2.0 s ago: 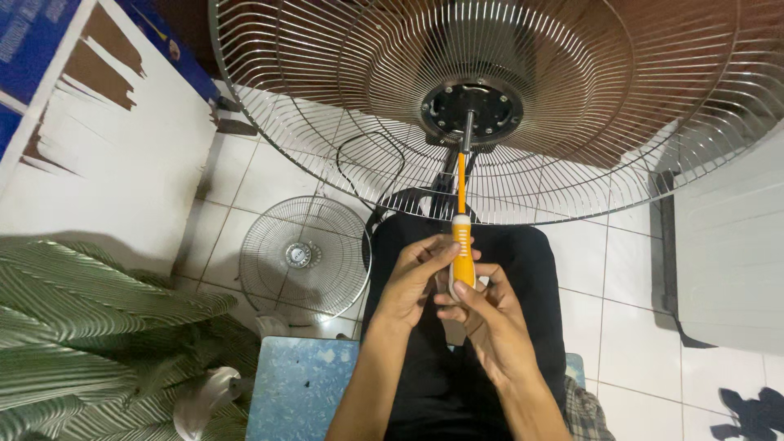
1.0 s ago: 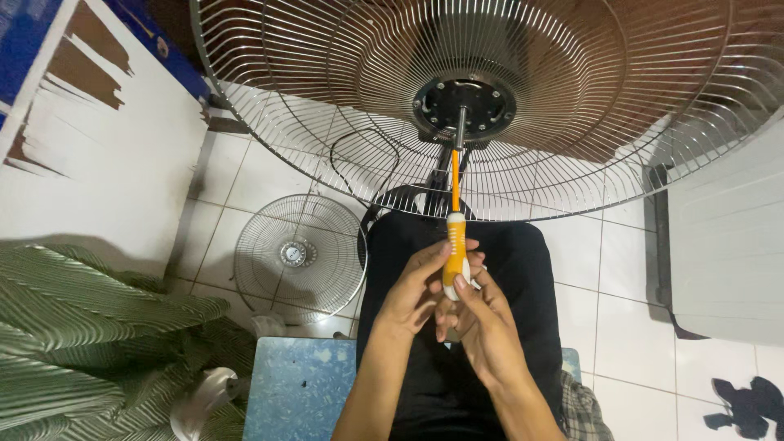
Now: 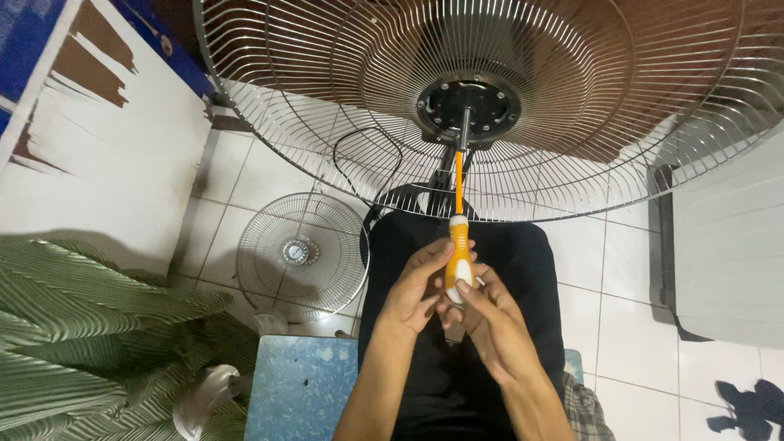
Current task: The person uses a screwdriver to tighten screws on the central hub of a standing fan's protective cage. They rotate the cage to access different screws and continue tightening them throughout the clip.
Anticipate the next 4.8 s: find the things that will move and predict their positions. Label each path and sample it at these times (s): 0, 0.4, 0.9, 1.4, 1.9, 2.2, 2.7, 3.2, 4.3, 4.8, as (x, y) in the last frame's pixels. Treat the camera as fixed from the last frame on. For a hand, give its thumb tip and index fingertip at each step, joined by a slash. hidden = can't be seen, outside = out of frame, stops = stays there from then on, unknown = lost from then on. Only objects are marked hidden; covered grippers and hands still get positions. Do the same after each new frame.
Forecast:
right hand: (467, 277)/(453, 269) (470, 274)/(459, 267) (469, 275)/(459, 268) (463, 282)/(450, 267) (467, 282)/(447, 267) (465, 280)/(450, 265) (472, 280)/(454, 264) (477, 284)/(456, 259) (481, 280)/(466, 267) (483, 272)/(465, 265)

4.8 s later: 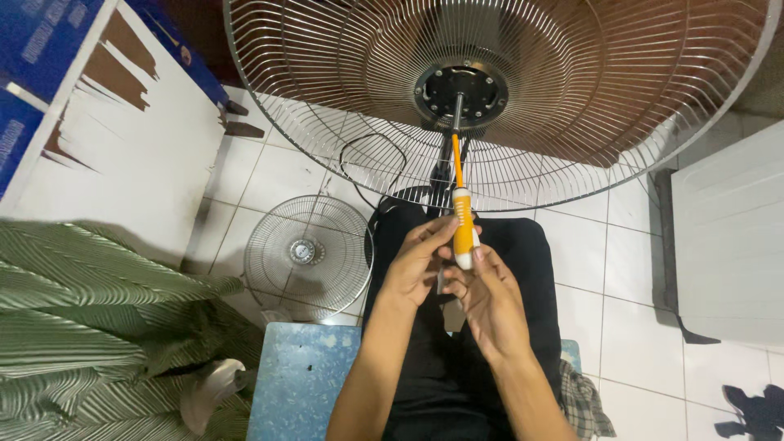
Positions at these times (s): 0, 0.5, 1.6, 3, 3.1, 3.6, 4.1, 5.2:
right hand: (480, 253)/(464, 248) (477, 256)/(465, 252) (477, 254)/(465, 248) (477, 254)/(463, 250) (482, 253)/(463, 248) (483, 260)/(462, 255) (479, 268)/(477, 256) (450, 252)/(459, 242)

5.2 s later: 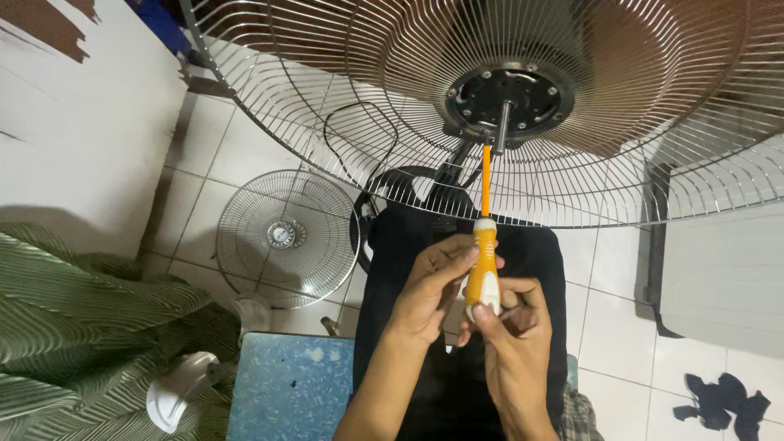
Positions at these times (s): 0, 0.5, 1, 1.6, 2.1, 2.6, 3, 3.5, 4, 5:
orange and white screwdriver: (485, 234) (480, 233) (484, 233) (486, 234) (484, 264) (483, 294) (505, 289) (517, 277) (520, 278) (524, 275)
large wire cage of the standing fan: (508, 92) (508, 92) (508, 92) (508, 92) (508, 92) (508, 92) (508, 92) (521, 105) (517, 121) (521, 131)
left hand: (471, 252)/(485, 246) (469, 249)/(487, 248) (475, 245)/(498, 243) (479, 254)/(484, 246) (477, 267)/(487, 256) (469, 278)/(482, 270) (323, 170)/(223, 150) (332, 221)/(331, 205) (329, 236)/(328, 220) (334, 247)/(335, 229)
right hand: (482, 301)/(491, 284) (493, 290)/(477, 273) (480, 292)/(483, 282) (505, 283)/(480, 267) (488, 311)/(483, 302) (498, 339)/(490, 326) (512, 337)/(509, 305) (520, 329)/(516, 296) (529, 324)/(521, 297) (527, 319)/(526, 297)

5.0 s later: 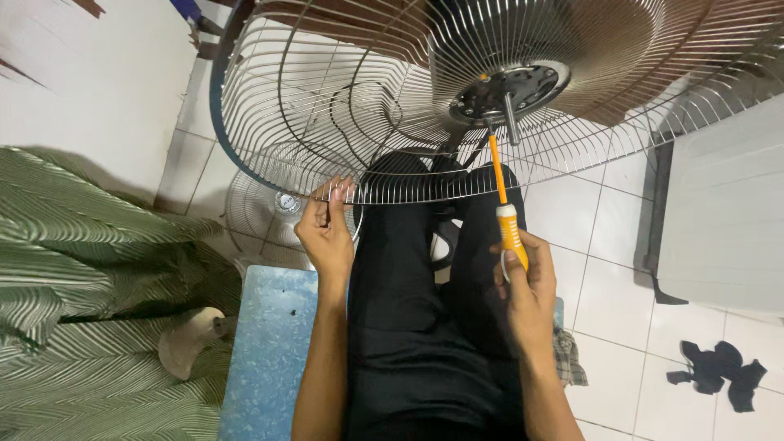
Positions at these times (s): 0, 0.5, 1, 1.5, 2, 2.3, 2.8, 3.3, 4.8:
orange and white screwdriver: (506, 213) (500, 203) (512, 194) (516, 191) (508, 244) (490, 265) (518, 221) (590, 230) (524, 261)
large wire cage of the standing fan: (502, 83) (501, 78) (506, 75) (510, 74) (509, 78) (504, 60) (494, 67) (488, 82) (468, 122)
left hand: (337, 192)/(338, 177) (338, 193)/(338, 177) (339, 196)/(343, 188) (343, 195)/(343, 184) (334, 177)/(332, 165) (320, 140)/(322, 133) (318, 130)/(335, 128) (321, 134)/(347, 135) (329, 198)/(331, 191)
right hand: (509, 250)/(509, 235) (511, 238)/(510, 231) (516, 230)/(533, 231) (523, 225)/(537, 222) (510, 275)/(523, 258) (493, 293)/(496, 273) (509, 245)/(518, 228) (568, 230)/(578, 230) (510, 270)/(510, 260)

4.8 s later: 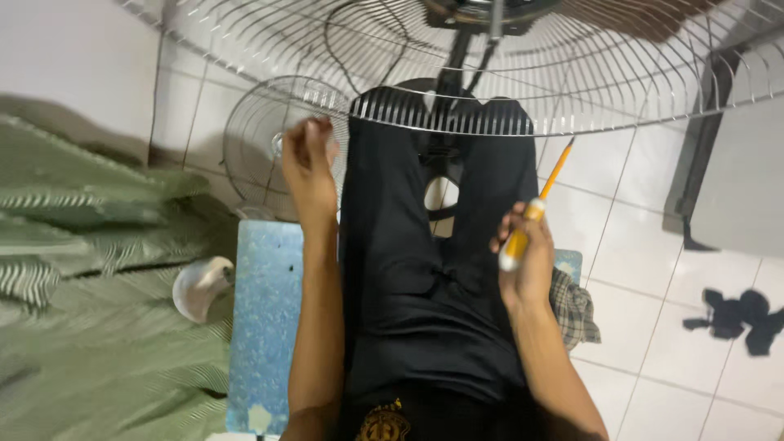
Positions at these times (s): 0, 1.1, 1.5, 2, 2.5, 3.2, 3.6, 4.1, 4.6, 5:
orange and white screwdriver: (535, 208) (286, 240) (263, 250) (402, 255) (516, 252) (672, 143) (700, 64) (699, 29) (714, 21) (723, 21)
large wire cage of the standing fan: (490, 31) (490, 31) (490, 31) (490, 31) (490, 31) (490, 31) (525, 36) (524, 44) (527, 44) (532, 47)
small dark screw: (290, 267) (287, 271) (271, 272) (383, 266) (484, 245) (606, 113) (637, 24) outside outside outside
left hand: (310, 128)/(316, 121) (290, 273)/(285, 269) (273, 268)/(275, 262) (378, 261)/(383, 261) (477, 243)/(486, 247) (524, 141)/(531, 146) (491, 157)/(464, 132) (492, 136)/(499, 127) stops
right hand: (518, 219)/(519, 208) (303, 263)/(301, 248) (266, 278)/(261, 259) (387, 273)/(389, 255) (487, 252)/(489, 241) (601, 121)/(617, 119) (631, 38)/(648, 34) (629, 10)/outside (634, 1)/(650, 1) outside

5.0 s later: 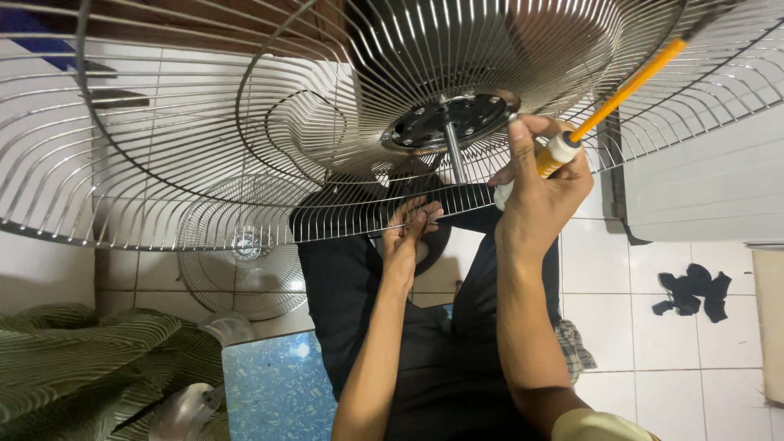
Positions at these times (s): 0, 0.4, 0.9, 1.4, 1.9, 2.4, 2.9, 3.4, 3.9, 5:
left hand: (424, 213)/(425, 199) (424, 212)/(425, 199) (426, 214)/(425, 198) (427, 213)/(428, 199) (426, 213)/(426, 197) (425, 212)/(425, 198) (426, 213)/(427, 198) (425, 213)/(427, 199) (427, 212)/(428, 198) (503, 147)/(500, 122)

